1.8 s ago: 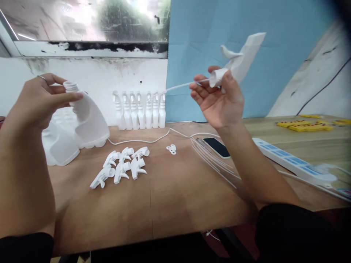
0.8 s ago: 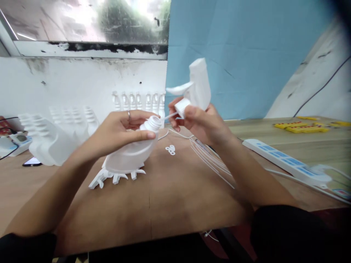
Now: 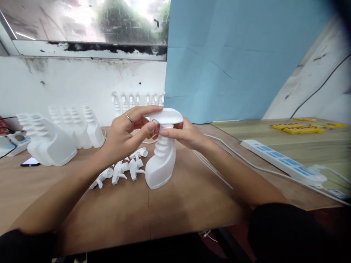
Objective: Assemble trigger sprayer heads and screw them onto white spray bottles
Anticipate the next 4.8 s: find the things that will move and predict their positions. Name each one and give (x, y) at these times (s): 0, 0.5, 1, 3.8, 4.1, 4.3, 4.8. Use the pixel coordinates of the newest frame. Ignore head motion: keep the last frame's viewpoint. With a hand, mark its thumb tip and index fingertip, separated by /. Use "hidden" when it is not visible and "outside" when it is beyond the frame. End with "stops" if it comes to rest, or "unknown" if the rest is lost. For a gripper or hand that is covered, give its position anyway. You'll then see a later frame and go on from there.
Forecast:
white spray bottle: (161, 164) (160, 165) (160, 164) (160, 163) (162, 166) (162, 164) (161, 156)
white trigger sprayer head with tube: (166, 118) (162, 118) (162, 118) (162, 119) (164, 120) (164, 120) (169, 111)
right hand: (160, 133)/(155, 129) (163, 132)/(159, 122) (159, 131)/(158, 123) (160, 141)/(145, 130) (162, 147)/(147, 135) (155, 145)/(152, 139) (159, 132)/(153, 119)

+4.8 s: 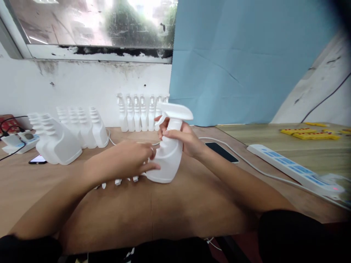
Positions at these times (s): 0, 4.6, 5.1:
white spray bottle: (166, 159) (165, 117) (165, 117)
white trigger sprayer head with tube: (175, 113) (166, 96) (166, 96)

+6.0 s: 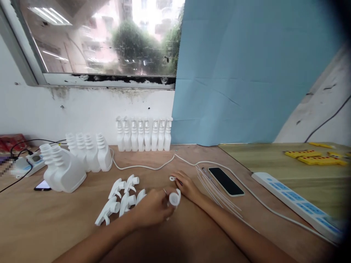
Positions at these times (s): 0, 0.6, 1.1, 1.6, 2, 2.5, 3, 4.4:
white trigger sprayer head: (174, 198) (163, 202) (163, 203) (164, 202) (164, 204) (163, 204) (162, 205) (165, 206)
thin translucent dip tube: hidden hidden hidden hidden hidden hidden (220, 202) (196, 181)
small white ring gasket: (175, 178) (169, 197) (167, 199) hidden hidden hidden hidden hidden
left hand: (170, 205)/(175, 203) (163, 204)/(165, 206) (163, 204)/(167, 198) (166, 216)/(167, 203) (164, 210)/(165, 206) (160, 211)/(164, 202) (157, 211)/(163, 204) (162, 214)/(166, 199)
right hand: (177, 180)/(170, 177) (175, 199)/(168, 198) (175, 207)/(168, 202) (169, 210)/(165, 204) (169, 211)/(165, 206) (185, 183)/(182, 181) (205, 184)/(199, 178) (171, 200)/(169, 204)

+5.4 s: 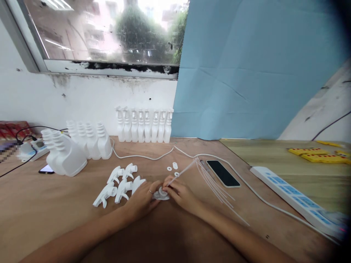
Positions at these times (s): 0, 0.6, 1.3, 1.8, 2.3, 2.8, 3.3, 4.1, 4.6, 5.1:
white trigger sprayer head: (161, 194) (160, 195) (163, 193) (162, 198) (168, 189) (186, 168) (249, 111) (197, 126) (177, 146) (173, 152)
white spray bottle: (72, 156) (72, 156) (72, 156) (72, 156) (72, 156) (83, 150) (111, 151) (135, 159) (161, 183) (163, 185)
thin translucent dip tube: (183, 172) (164, 164) (157, 161) (160, 162) (172, 157) (179, 152) (194, 127) (171, 143) hidden hidden
left hand: (157, 198)/(162, 185) (156, 198)/(158, 195) (161, 197)/(160, 190) (156, 191)/(157, 184) (78, 138)/(66, 131) (85, 138)/(82, 130) (129, 148)/(128, 134) (150, 157)/(149, 138) (171, 177)/(158, 141) (169, 177)/(163, 147)
right hand: (164, 187)/(164, 192) (161, 188)/(166, 195) (172, 190)/(165, 179) (170, 197)/(161, 193) (179, 188)/(168, 182) (185, 174)/(185, 160) (241, 120)/(232, 111) (196, 134)/(190, 127) (178, 158)/(174, 153) (173, 162)/(169, 153)

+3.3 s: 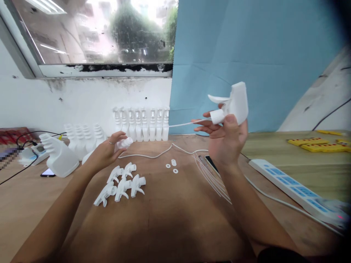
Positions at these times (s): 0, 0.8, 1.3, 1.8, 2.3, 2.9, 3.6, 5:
white trigger sprayer head: (235, 104) (188, 122) (169, 143) (166, 149) (165, 149) (161, 146) stops
white spray bottle: (107, 151) (130, 158) (155, 179) (157, 182) (156, 182) (160, 182) stops
thin translucent dip tube: (185, 123) (163, 141) hidden hidden hidden hidden hidden hidden
left hand: (125, 148)/(124, 134) (145, 156)/(143, 137) (165, 173)/(151, 139) (162, 173)/(154, 144) (158, 155)/(160, 143) (154, 154)/(152, 146) (154, 153)/(153, 144) (154, 152)/(154, 144)
right hand: (227, 113)/(220, 106) (186, 130)/(182, 124) (170, 155)/(167, 150) (166, 158)/(162, 150) (166, 161)/(160, 154) (159, 157)/(154, 155) (158, 161)/(155, 157) (159, 160)/(157, 146)

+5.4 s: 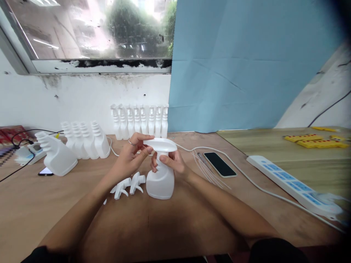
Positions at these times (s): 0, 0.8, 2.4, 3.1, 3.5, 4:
white trigger sprayer head: (162, 146) (163, 144) (167, 113) (144, 111) (170, 108) (167, 112)
white spray bottle: (161, 180) (162, 180) (161, 150) (146, 138) (161, 131) (165, 131)
left hand: (153, 149)/(153, 140) (147, 141)/(149, 132) (160, 156)/(153, 151) (151, 150)/(142, 149) (133, 138)/(131, 139) (85, 124)/(83, 126)
right hand: (161, 157)/(155, 151) (159, 158)/(152, 152) (168, 137)/(172, 131) (144, 158)/(148, 135) (158, 140)/(165, 126) (162, 141)/(167, 129)

